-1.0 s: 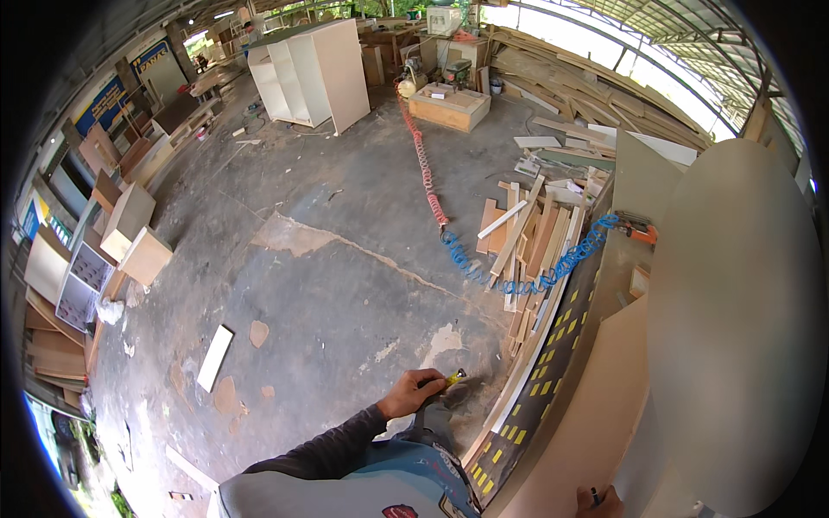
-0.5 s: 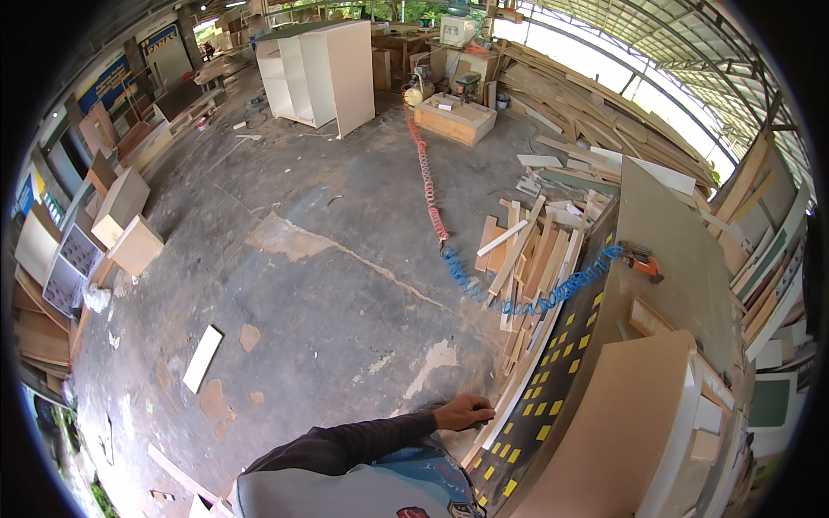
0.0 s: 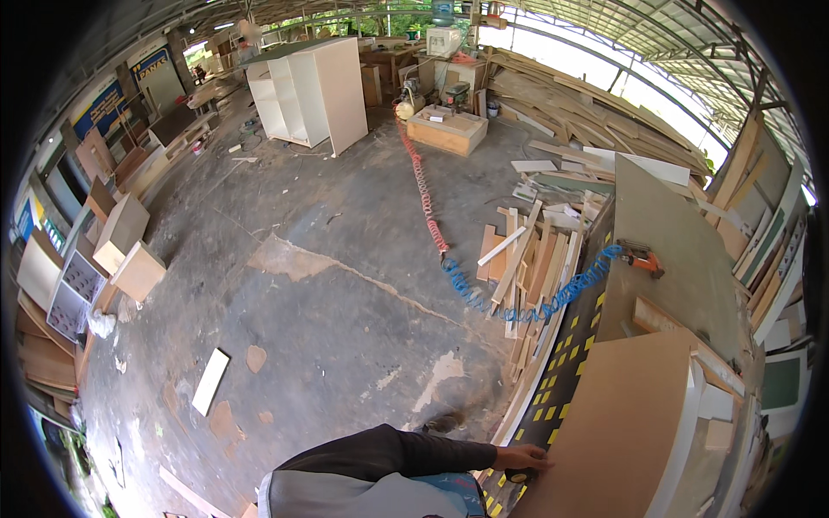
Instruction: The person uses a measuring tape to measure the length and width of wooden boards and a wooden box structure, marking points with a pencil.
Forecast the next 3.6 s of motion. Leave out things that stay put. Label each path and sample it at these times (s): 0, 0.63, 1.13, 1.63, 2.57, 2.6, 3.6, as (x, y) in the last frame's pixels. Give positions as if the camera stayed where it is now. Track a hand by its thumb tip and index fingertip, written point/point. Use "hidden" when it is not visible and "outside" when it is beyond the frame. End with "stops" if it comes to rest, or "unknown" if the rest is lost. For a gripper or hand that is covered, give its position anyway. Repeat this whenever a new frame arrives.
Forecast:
black and yellow tape measure: (517, 475) (510, 482) (523, 491) (513, 489) (490, 447) (490, 443) (416, 246)
large tan wooden board: (618, 422) (614, 433) (608, 459) (607, 474) (610, 461) stops
dark pencil: hidden hidden hidden outside (506, 474) (504, 466) (506, 361)
left hand: (552, 464)/(545, 472) (537, 473)/(541, 470) (553, 487)/(555, 480) (542, 486)/(538, 484) (515, 445)/(508, 451) (515, 440)/(507, 447) (416, 233)/(419, 238)
right hand: outside outside outside outside (500, 462)/(501, 467) (498, 456)/(500, 461) (497, 358)/(500, 372)

